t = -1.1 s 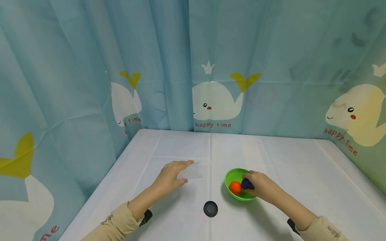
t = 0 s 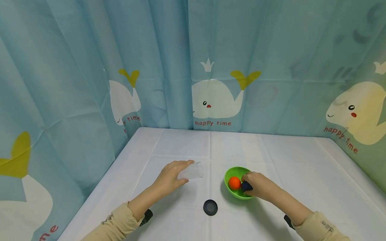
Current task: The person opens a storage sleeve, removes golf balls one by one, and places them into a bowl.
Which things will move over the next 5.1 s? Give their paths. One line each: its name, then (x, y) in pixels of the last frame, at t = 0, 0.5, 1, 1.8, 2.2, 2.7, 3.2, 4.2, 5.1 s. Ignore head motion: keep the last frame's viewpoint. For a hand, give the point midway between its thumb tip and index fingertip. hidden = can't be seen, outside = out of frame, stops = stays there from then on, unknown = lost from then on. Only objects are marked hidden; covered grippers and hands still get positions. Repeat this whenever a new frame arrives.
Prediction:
clear plastic storage tube: (185, 171) (186, 171) (187, 171) (187, 171) (188, 168) (192, 167) (194, 166) (199, 163) (200, 160)
left hand: (191, 171) (192, 172) (192, 171) (192, 171) (194, 169) (198, 168) (200, 168) (207, 165) (208, 162)
right hand: (244, 191) (243, 190) (241, 187) (238, 179) (236, 175) (235, 170) (230, 168) (227, 168) (224, 166)

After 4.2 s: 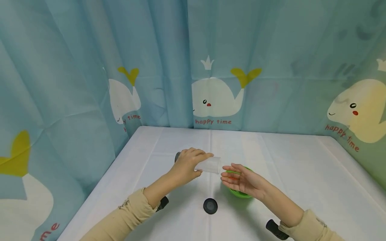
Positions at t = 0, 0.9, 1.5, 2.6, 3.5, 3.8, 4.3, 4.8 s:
orange golf ball: hidden (204, 162) (223, 168) (226, 166) (229, 166) (230, 165) (234, 164) (236, 165)
left hand: (207, 164) (208, 161) (207, 161) (206, 161) (206, 160) (204, 158) (200, 157) (197, 157)

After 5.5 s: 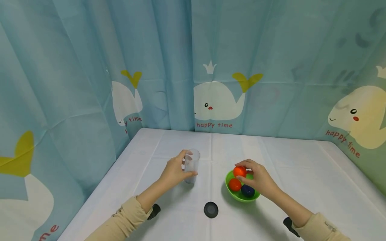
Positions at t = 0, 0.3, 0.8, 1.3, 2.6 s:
left hand: (195, 165) (194, 168) (190, 168) (190, 169) (190, 172)
right hand: (236, 174) (237, 176) (240, 177) stops

